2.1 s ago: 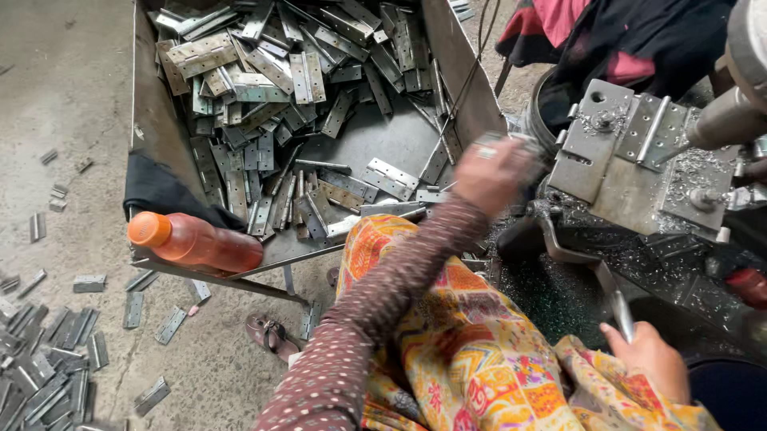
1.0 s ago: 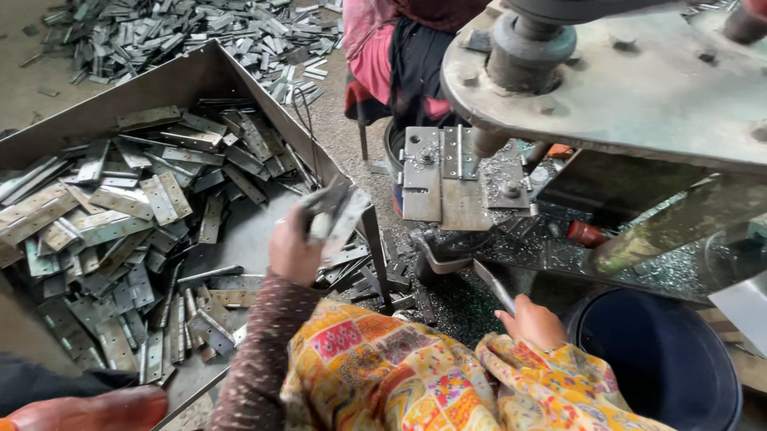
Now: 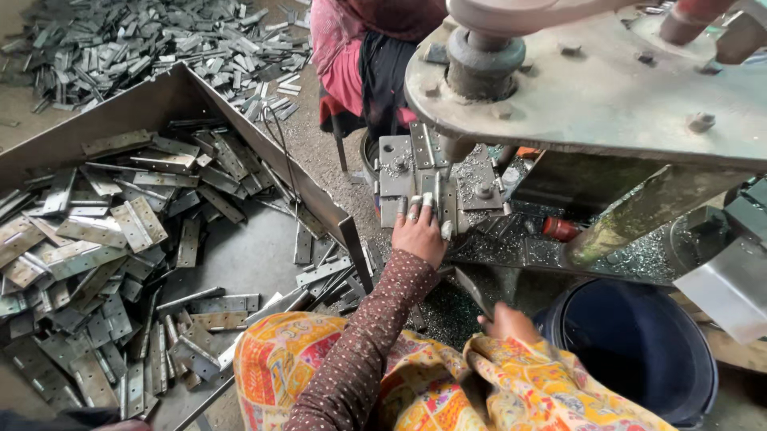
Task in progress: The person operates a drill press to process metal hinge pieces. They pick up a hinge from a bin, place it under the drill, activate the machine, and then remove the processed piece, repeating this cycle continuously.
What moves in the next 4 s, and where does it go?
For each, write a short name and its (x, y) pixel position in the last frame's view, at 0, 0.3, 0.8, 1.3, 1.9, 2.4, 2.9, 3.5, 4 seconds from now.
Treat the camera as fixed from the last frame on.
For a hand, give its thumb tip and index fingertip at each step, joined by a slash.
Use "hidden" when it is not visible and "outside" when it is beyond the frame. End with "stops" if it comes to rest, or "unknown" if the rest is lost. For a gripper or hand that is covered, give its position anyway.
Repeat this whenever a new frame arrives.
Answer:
steel hinge: (436, 196) (436, 193) (437, 184) (439, 178) (437, 166) (433, 163) (438, 159) (467, 242) (423, 197)
left hand: (444, 235)/(431, 219) (444, 233)/(431, 214) (440, 218)/(432, 211) (441, 212)/(435, 204) (438, 212)/(439, 206) (436, 198)/(431, 199) (437, 198)/(434, 198) (448, 243)/(447, 237) (423, 226)/(410, 211)
right hand: (479, 320)/(499, 321) (481, 319)/(498, 317) (486, 307)/(508, 305) (484, 310)/(505, 307) (488, 313)/(508, 309) (481, 313)/(500, 312) (480, 326)/(498, 325) (499, 280)/(522, 264) (482, 310)/(504, 304)

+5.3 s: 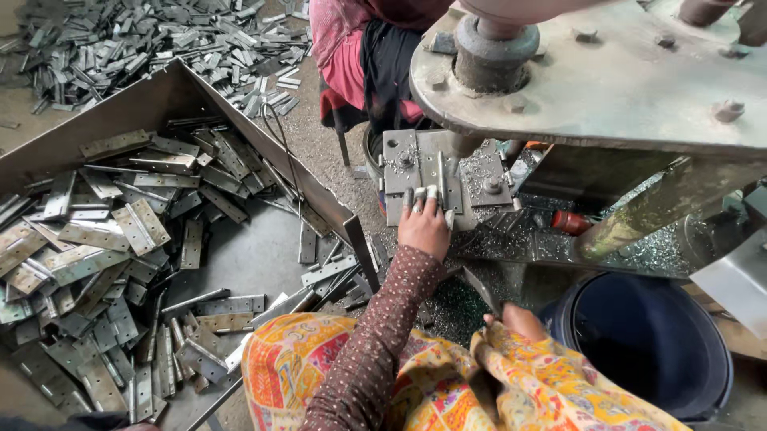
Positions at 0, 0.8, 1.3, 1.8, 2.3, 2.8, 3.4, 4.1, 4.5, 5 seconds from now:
bent metal lever handle: (470, 277) (479, 258) (469, 269) (465, 260) (464, 260) (467, 264) (472, 262) (474, 263) (471, 261) (472, 273)
steel hinge: (441, 180) (439, 144) (442, 141) (442, 141) (442, 141) (442, 141) (442, 141) (442, 141) (439, 147) (435, 133)
steel hinge: hidden hidden hidden hidden hidden (297, 272) (284, 261) (387, 200) (448, 203) (443, 186)
left hand: (445, 213)/(436, 203) (443, 186)/(438, 184) (422, 217)/(423, 199) (296, 282)/(298, 267) (303, 285)/(301, 264) (302, 268)/(287, 247) (278, 268)/(271, 247) (381, 196)/(378, 168) (467, 240)/(442, 210) (449, 221)/(439, 197)
right hand: (485, 319)/(504, 316) (494, 299)/(516, 298) (478, 313)/(501, 312) (483, 302)/(510, 306) (484, 303)/(514, 308) (483, 304)/(513, 309) (487, 302)/(516, 307) (489, 302)/(514, 302) (494, 308)/(508, 300) (491, 327)/(505, 317)

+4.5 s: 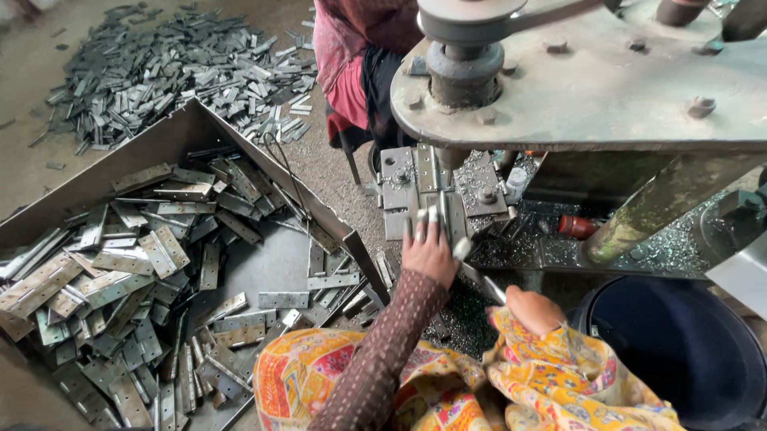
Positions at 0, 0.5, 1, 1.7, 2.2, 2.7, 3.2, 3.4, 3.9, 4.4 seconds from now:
bent metal lever handle: (471, 273) (474, 284) (475, 281) (469, 291) (473, 281) (481, 280) (472, 274) (473, 272) (477, 288) (474, 292)
steel hinge: (442, 218) (437, 202) (433, 181) (432, 185) (428, 157) (456, 238) (420, 207) (418, 200) (441, 204) (433, 193)
left hand: (462, 252)/(438, 225) (445, 235)/(435, 213) (438, 220)/(433, 209) (438, 224)/(435, 216) (432, 205)/(429, 200) (449, 262)/(450, 254) (427, 231)/(427, 209) (428, 236)/(408, 212) (450, 236)/(436, 217) (442, 226)/(431, 213)
right hand: (497, 317)/(511, 309) (496, 338)/(509, 327) (492, 346)/(504, 334) (492, 344)/(503, 328) (490, 345)/(499, 326) (499, 286)/(524, 260) (496, 293)/(514, 267) (491, 297)/(509, 273) (487, 335)/(505, 328) (493, 327)/(510, 329)

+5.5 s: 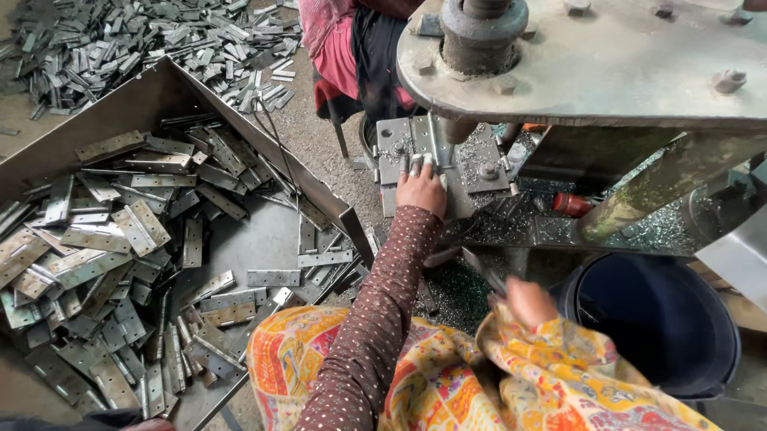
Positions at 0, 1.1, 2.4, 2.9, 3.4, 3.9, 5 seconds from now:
steel hinge: (273, 278) (263, 276) (387, 186) (447, 190) (442, 193) (436, 172) (432, 141)
left hand: (435, 184)/(432, 178) (262, 285)/(274, 261) (374, 210)/(367, 183) (453, 219)/(436, 200) (445, 223)/(435, 210) (435, 208)/(431, 201) (433, 180)/(430, 179)
right hand: (488, 297)/(509, 298) (492, 297)/(518, 300) (489, 301)/(511, 299) (489, 291)/(510, 287) (486, 305)/(509, 299) (485, 315)/(505, 315) (485, 303)/(506, 301)

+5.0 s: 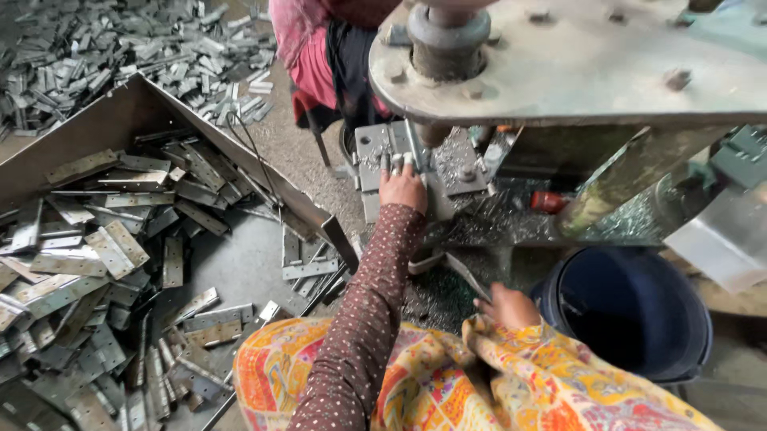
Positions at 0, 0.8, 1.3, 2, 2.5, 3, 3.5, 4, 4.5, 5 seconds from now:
steel hinge: (411, 146) (415, 149) (438, 222) (422, 201) (422, 185) (420, 168) (419, 167) (413, 145) stops
left hand: (416, 183)/(414, 182) (424, 196)/(422, 193) (437, 224)/(428, 222) (427, 233)/(411, 208) (430, 223)/(415, 208) (426, 210)/(416, 196) (426, 203)/(421, 196) (420, 188)/(416, 182) (421, 188)/(414, 184) (361, 231)/(359, 213)
right hand: (475, 301)/(496, 298) (481, 283)/(496, 268) (499, 256)/(523, 232) (474, 285)/(493, 276) (470, 312)/(489, 308) (481, 309)/(490, 310) (479, 309)/(492, 310) (485, 299)/(499, 305) (470, 307)/(491, 298) (475, 294)/(496, 287)

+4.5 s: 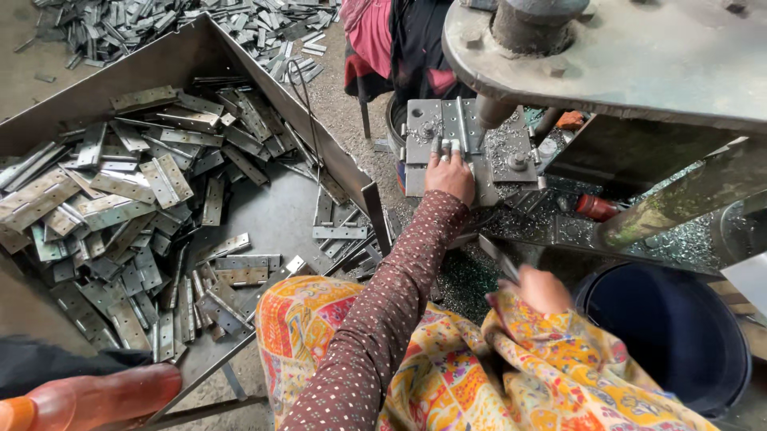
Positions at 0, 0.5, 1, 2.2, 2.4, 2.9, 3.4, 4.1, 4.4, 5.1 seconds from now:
steel hinge: (223, 314) (223, 314) (187, 301) (454, 166) (466, 182) (469, 171) (471, 171) (469, 147) (471, 136) (466, 130)
left hand: (465, 169)/(457, 164) (400, 201)/(401, 182) (214, 297)/(206, 272) (440, 205)/(429, 174) (466, 229)/(455, 208) (474, 217)/(464, 205) (467, 207)/(463, 201) (469, 187)/(463, 188) (467, 186)/(463, 186) (463, 166)/(459, 168)
right hand: (492, 297)/(514, 293) (496, 287)/(518, 284) (510, 275)/(536, 276) (503, 283)/(525, 282) (504, 282)/(527, 279) (503, 284)/(526, 281) (501, 290)/(520, 291) (506, 288)/(526, 288) (495, 305)/(511, 308) (499, 291)/(517, 296)

